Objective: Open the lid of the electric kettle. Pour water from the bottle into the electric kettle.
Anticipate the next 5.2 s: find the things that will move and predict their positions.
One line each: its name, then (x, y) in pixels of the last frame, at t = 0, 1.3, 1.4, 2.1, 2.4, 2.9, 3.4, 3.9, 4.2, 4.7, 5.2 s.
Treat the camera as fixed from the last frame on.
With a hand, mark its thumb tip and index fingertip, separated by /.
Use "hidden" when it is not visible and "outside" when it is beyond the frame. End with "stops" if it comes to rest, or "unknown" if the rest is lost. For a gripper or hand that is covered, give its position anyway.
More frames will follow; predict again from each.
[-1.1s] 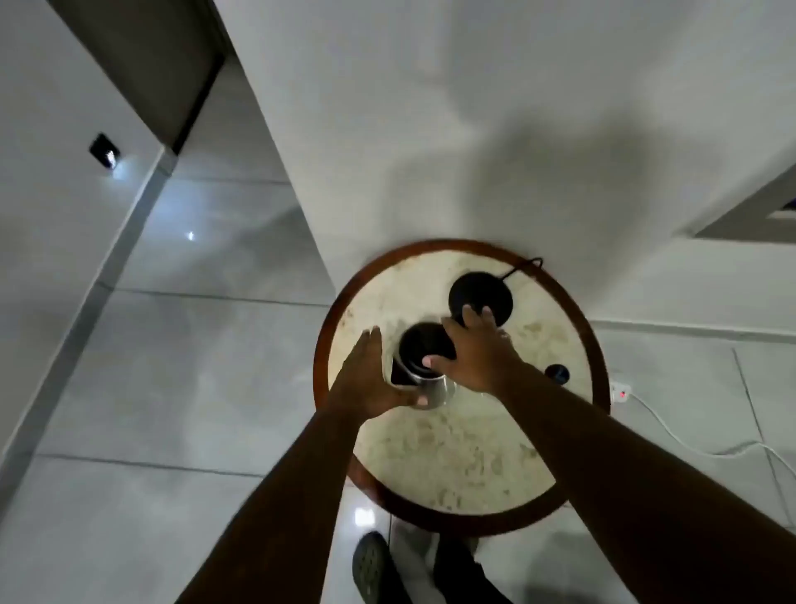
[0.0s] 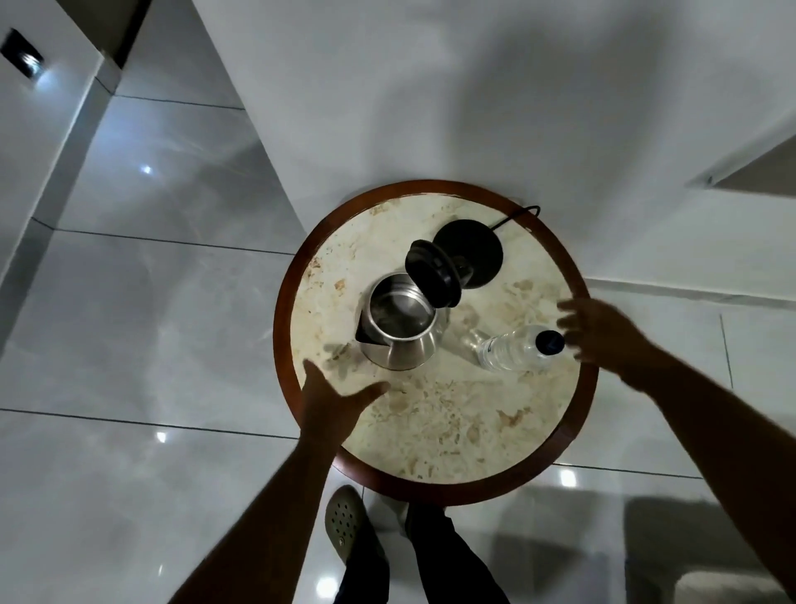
clear plastic water bottle: (516, 349) (540, 358) (532, 356) (477, 416) (476, 405) (477, 401) (460, 374) (521, 368) (523, 373) (518, 384) (502, 377)
black bottle cap: (550, 342) (525, 341) (523, 341) (333, 350) (340, 336) (352, 327) (388, 316) hidden hidden hidden (542, 375)
left hand: (393, 385)/(321, 359) (540, 336)/(533, 321) (542, 337)/(519, 327) (355, 345)/(346, 353) (363, 331)/(349, 339) (377, 323)/(363, 329) (414, 313)/(406, 312) (557, 331)/(513, 325) (541, 348)/(555, 337) (548, 353)/(558, 358) (557, 397)/(530, 347)
right hand: (560, 338)/(557, 309) (483, 357)/(509, 331) (477, 362)/(499, 339) (432, 408)/(442, 355) (427, 395)/(447, 347) (439, 409)/(456, 337) (440, 396)/(454, 333) (482, 377)/(511, 338) (492, 373)/(518, 342) (495, 379)/(514, 351) (485, 402)/(532, 355)

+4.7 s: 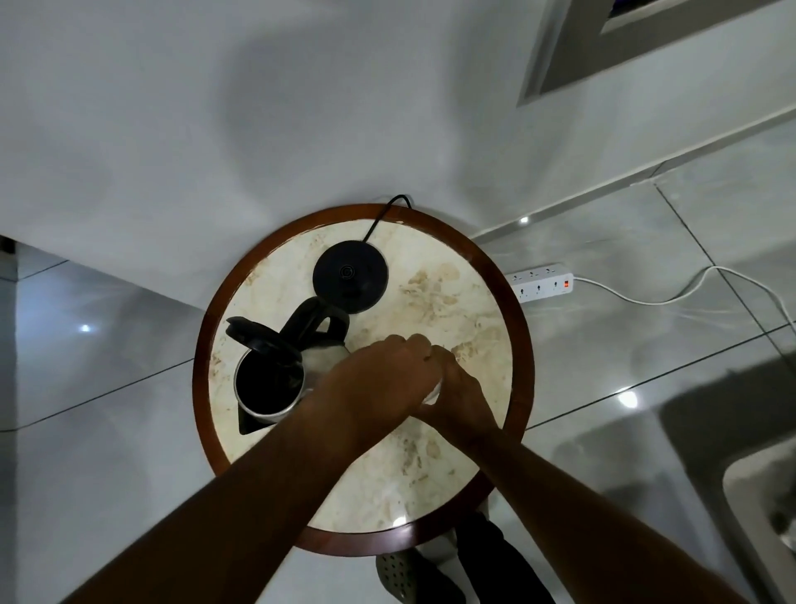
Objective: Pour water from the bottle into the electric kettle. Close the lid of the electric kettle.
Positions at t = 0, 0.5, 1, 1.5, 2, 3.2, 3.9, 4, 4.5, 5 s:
steel electric kettle with black lid: (281, 374) (281, 374) (281, 374) (292, 386) (305, 369) (336, 252) (330, 258) stops
left hand: (407, 363)/(429, 357) (429, 407)/(397, 360) (295, 440)/(229, 413) (300, 426)/(262, 396) (311, 387)/(256, 335) (336, 255)/(307, 198) (329, 264)/(286, 206) (329, 260)/(283, 203) (320, 240)/(281, 197) (319, 241)/(281, 199)
right hand: (403, 397)/(413, 358) (403, 426)/(435, 352) (348, 309)/(369, 278) (254, 380)/(282, 329) (330, 330)/(323, 322) (376, 226)/(380, 214) (378, 226)/(374, 180) (378, 228)/(367, 179) (374, 227)/(373, 180) (369, 227)/(372, 182)

